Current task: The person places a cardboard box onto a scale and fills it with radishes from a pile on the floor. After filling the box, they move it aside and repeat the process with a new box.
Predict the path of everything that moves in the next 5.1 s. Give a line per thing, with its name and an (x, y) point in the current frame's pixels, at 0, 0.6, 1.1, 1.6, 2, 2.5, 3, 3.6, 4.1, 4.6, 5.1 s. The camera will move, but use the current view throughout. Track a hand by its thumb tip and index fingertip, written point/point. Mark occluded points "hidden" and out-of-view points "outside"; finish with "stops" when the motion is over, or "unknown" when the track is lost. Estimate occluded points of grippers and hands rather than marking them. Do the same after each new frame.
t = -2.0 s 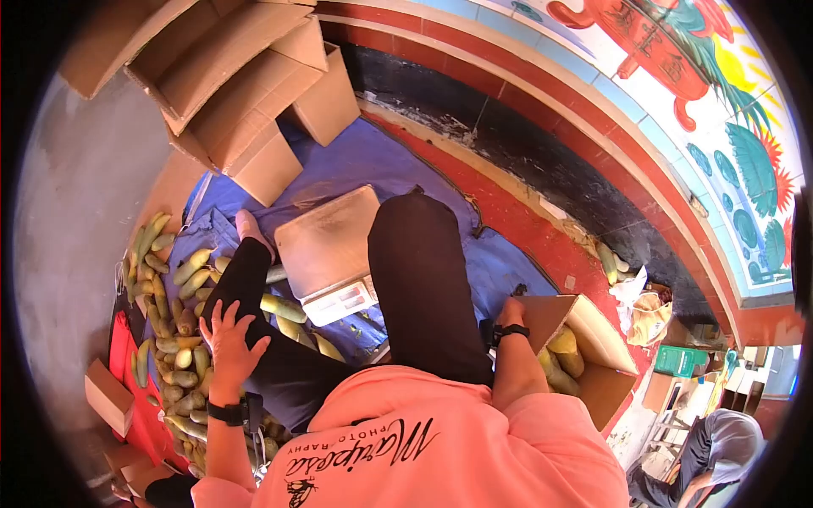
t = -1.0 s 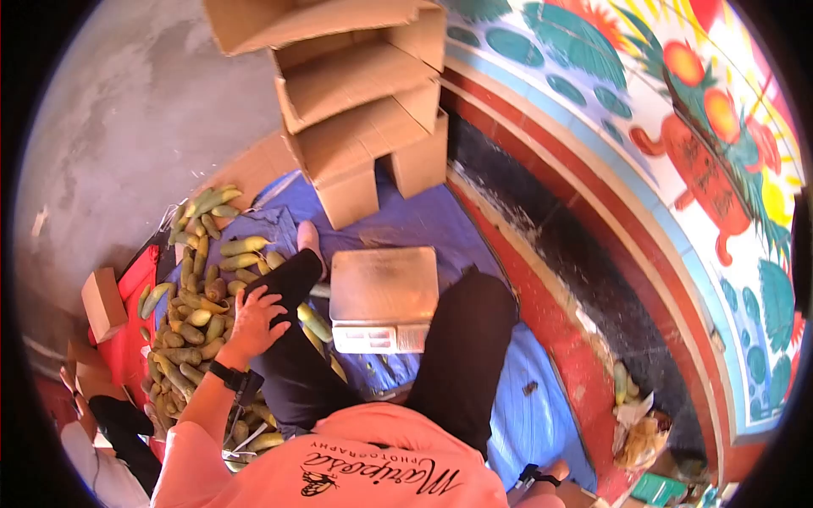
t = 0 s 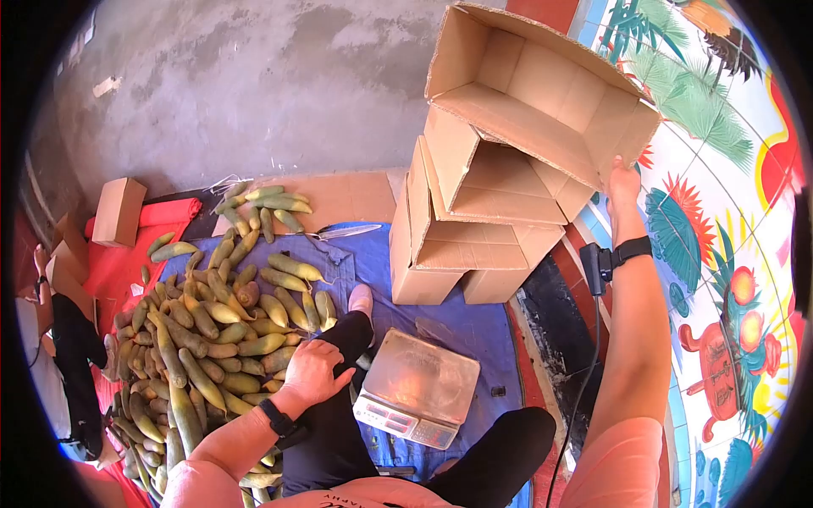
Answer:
open brown cardboard box: (540, 94) (677, 199) (570, 376) (481, 370) (468, 359) (468, 360) (463, 359) (455, 359) stops
right hand: (613, 154)/(611, 158) (724, 319)/(716, 312) (668, 397)/(661, 393) (567, 380)/(563, 378) (547, 370)/(550, 374) (543, 366)/(545, 371) (540, 365)/(540, 371) (562, 374)/(555, 380) (567, 416)/(563, 421) stops

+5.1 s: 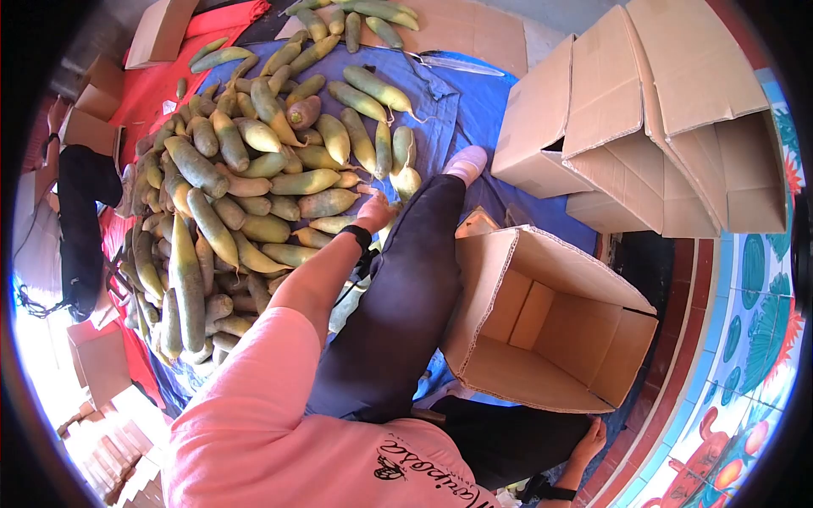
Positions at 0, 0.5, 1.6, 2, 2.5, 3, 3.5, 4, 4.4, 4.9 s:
curved green and yellow radish: hidden (375, 219) (499, 443) (606, 356) (530, 292) (515, 307) stops
plump green and yellow radish with long root: (406, 183) (406, 183) (406, 183) (406, 183) (406, 183) (406, 183) (406, 183) (406, 183) (406, 183) (401, 199)
left hand: (394, 209)/(384, 198) (373, 241)/(375, 227) (462, 441)/(483, 402) (481, 381)/(491, 332) (484, 391)/(493, 342) (483, 387)/(491, 343) (478, 394)/(494, 326) (382, 168)/(380, 164) (411, 167)/(404, 158) (401, 171)/(400, 186)
right hand: (598, 419)/(590, 420) (599, 418)/(590, 420) (517, 476)/(556, 439) (634, 394)/(632, 373) (537, 289)/(543, 292) (549, 298)/(546, 289) (612, 389)/(612, 377) (593, 425)/(597, 419) (583, 422)/(589, 418) (584, 417)/(589, 413)

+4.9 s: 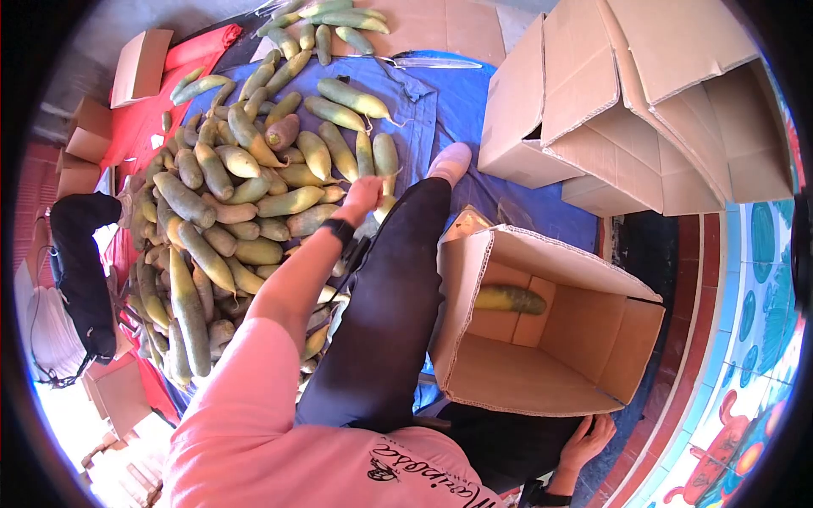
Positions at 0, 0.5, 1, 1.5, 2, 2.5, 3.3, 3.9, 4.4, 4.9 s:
plump green and yellow radish with long root: (384, 208) (274, 260) outside (586, 444) (536, 312) (521, 300) (463, 405) stops
long green radish with yellow tip: (188, 311) (188, 311) (188, 311) (188, 311) (188, 311) (188, 311) (188, 311) (187, 299) (198, 314) (293, 398)
left hand: (381, 181)/(382, 195) (240, 222)/(245, 260) unknown
right hand: (592, 416)/(598, 412) (594, 423)/(596, 420) outside/(489, 493) (566, 467)/(608, 423) (558, 327)/(570, 304) (559, 306)/(559, 294) (619, 427)/(623, 419) (595, 427)/(600, 421) (594, 430)/(600, 424) (576, 490)/(606, 486)

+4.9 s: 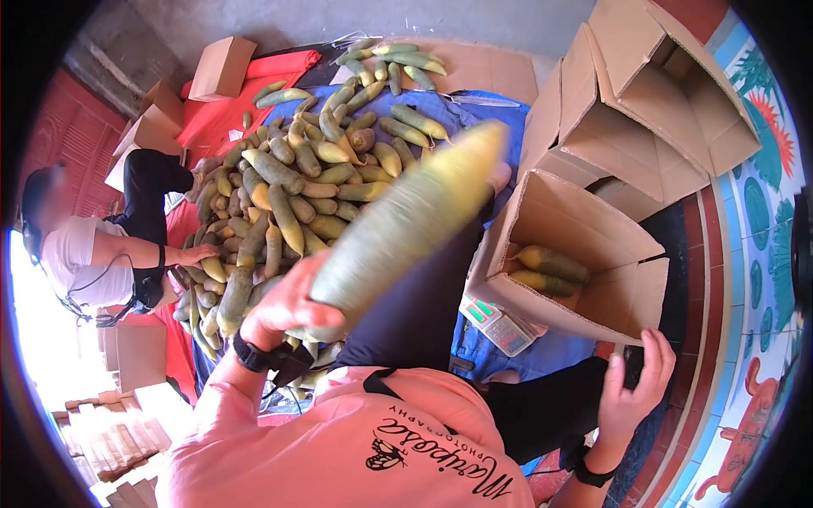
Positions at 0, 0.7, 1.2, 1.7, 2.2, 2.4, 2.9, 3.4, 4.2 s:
long green radish with yellow tip: (400, 231) (577, 302) (567, 254) (548, 260) (539, 297) stops
slender green and yellow radish: (324, 283) (324, 283) (324, 283) (324, 283) (324, 283) (324, 283) (324, 283) (324, 283) (337, 228)
left hand: (341, 324)/(368, 265) (489, 257)/(506, 238) (496, 284)/(500, 268) (497, 281)/(492, 269) (500, 281)/(499, 267) (498, 286)/(506, 266) (393, 227)/(393, 208) (345, 314)/(327, 288) (309, 247)/(318, 225)
right hand: (620, 356)/(644, 334) (611, 371)/(656, 328) (607, 289)/(620, 252) (574, 286)/(580, 267) (600, 276)/(600, 262) (601, 295)/(601, 282) (646, 361)/(650, 352) (623, 374)/(628, 368) (644, 362)/(650, 353)

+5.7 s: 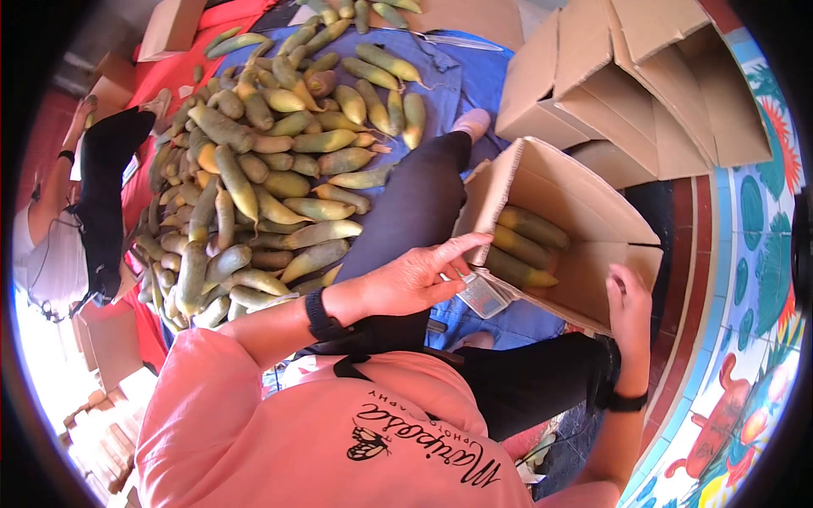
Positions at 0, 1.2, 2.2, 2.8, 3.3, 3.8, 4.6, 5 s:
green and yellow radish with thin root: (225, 220) (228, 223) (352, 202) (541, 299) (586, 243) (531, 218) stops
left hand: (460, 287)/(487, 237) (231, 265)/(230, 246) (199, 206)/(222, 151) (480, 279)/(487, 195) (478, 284)/(500, 239) (476, 273)/(485, 247) (300, 186)/(300, 169) (267, 220)/(264, 215)
right hand: (611, 285)/(614, 270) (608, 361)/(612, 356) (576, 382)/(600, 355) (590, 388)/(583, 357) (617, 267)/(625, 276) (614, 264)/(610, 268) (610, 365)/(604, 370) (611, 363)/(606, 367)

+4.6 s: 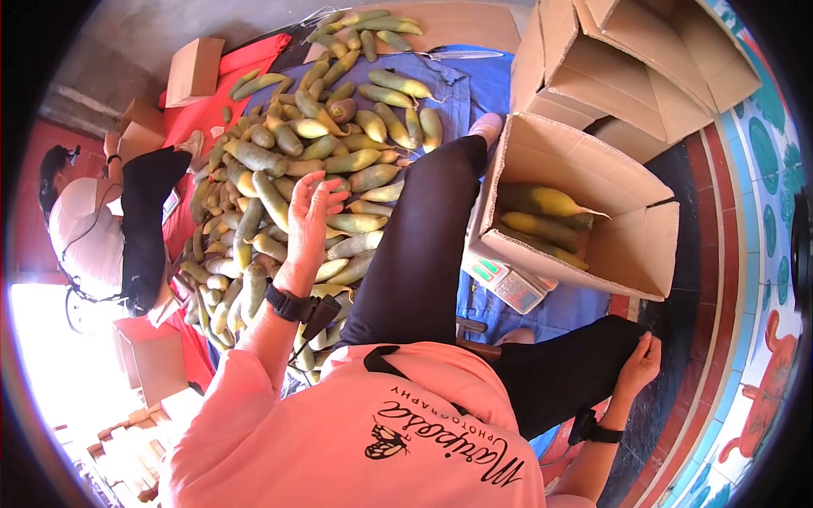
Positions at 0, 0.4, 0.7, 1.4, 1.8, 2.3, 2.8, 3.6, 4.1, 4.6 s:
pale yellow and green radish: hidden hidden hidden (301, 274) (324, 255) (285, 170) (498, 227) (555, 217) (524, 230) (524, 230)
left hand: (326, 184)/(326, 173) (303, 230)/(301, 227) (331, 261)/(324, 253) (334, 277)/(339, 266) (317, 242)/(314, 228) (213, 172)/(221, 152) (407, 162)/(436, 149) (481, 238)/(491, 216) (479, 235)/(489, 217) (470, 230)/(480, 189)
right hand: (647, 335)/(643, 342) (647, 332)/(643, 338) (645, 328)/(643, 334) (641, 327)/(640, 336) (640, 327)/(639, 334) (653, 318)/(645, 318) (536, 308)/(564, 255) (583, 230)/(590, 233) (612, 248)/(612, 241) (677, 320)/(674, 315)

